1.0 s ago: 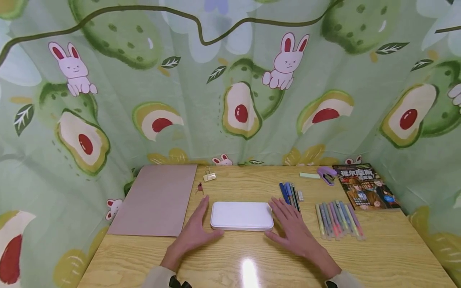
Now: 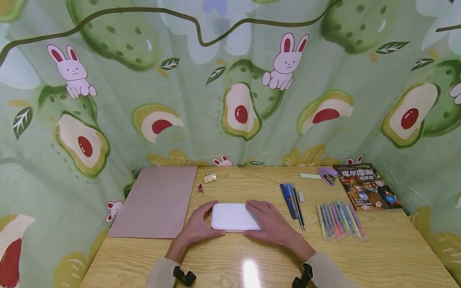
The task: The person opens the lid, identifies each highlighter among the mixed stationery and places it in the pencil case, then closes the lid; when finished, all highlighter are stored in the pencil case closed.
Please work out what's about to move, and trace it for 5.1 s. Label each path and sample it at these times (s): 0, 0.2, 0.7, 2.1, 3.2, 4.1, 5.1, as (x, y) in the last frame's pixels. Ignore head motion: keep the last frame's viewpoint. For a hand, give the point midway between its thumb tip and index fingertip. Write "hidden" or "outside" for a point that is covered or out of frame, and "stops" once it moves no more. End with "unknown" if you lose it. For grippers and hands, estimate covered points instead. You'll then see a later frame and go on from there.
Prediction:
right hand: (246, 216) (242, 219) (241, 223) (240, 222) (261, 200) (262, 181) (268, 206)

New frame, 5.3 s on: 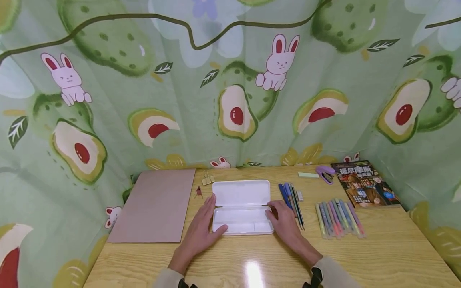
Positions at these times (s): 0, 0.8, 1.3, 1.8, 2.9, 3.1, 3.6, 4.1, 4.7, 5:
right hand: (267, 206) (265, 207) (266, 207) (266, 207) (291, 213) (301, 211) (322, 207) (356, 206) (359, 213) (357, 214)

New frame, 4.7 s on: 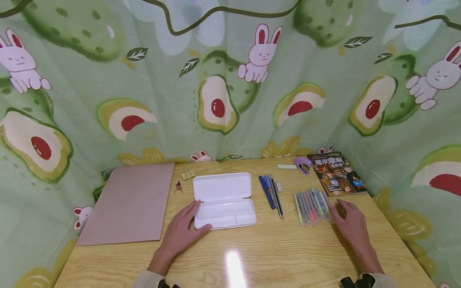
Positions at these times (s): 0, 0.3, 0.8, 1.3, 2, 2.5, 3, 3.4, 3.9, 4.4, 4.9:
purple-pink highlighter: (328, 205) (329, 205) (331, 204) (332, 204) (333, 204) (332, 199) (303, 197) (275, 199) (241, 203) (224, 206) (223, 205)
right hand: (332, 201) (331, 202) (331, 204) (330, 203) (332, 204) (330, 198) (301, 196) (272, 198) (241, 204) (223, 205) (221, 204)

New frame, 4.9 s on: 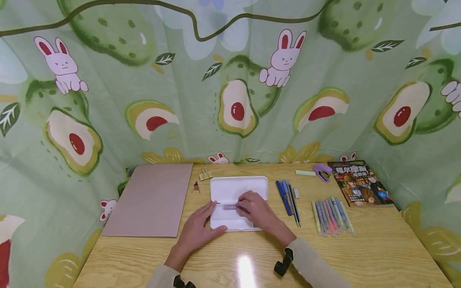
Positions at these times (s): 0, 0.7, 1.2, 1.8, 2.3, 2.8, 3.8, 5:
yellow highlighter: (346, 218) (346, 218) (346, 218) (346, 218) (348, 216) (349, 214) (354, 214) (343, 207)
right hand: (237, 206) (250, 207) (273, 206) (304, 203) (338, 202) (348, 208) (352, 213) (342, 206)

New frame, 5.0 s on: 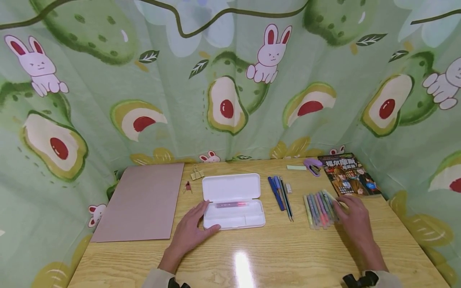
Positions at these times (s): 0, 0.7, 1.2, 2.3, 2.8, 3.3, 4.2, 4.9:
yellow highlighter: (333, 200) (288, 197) (250, 208) (231, 208) stops
right hand: (332, 200) (289, 197) (251, 206) (230, 207) (235, 206) (249, 204) (314, 198) (334, 201)

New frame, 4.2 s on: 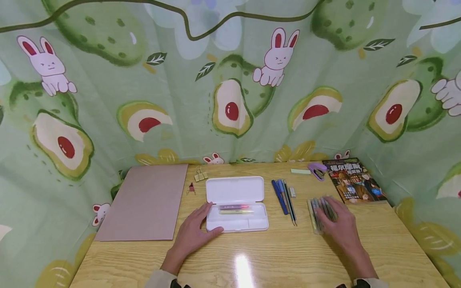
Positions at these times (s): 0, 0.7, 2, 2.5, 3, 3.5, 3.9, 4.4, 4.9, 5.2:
blue highlighter: hidden (338, 209) (343, 205) (318, 203) (270, 208) (240, 212) (236, 214) stops
right hand: (319, 202) (338, 206) (342, 204) (316, 202) (270, 207) (242, 210) (236, 209) (235, 208) (257, 201) (275, 200)

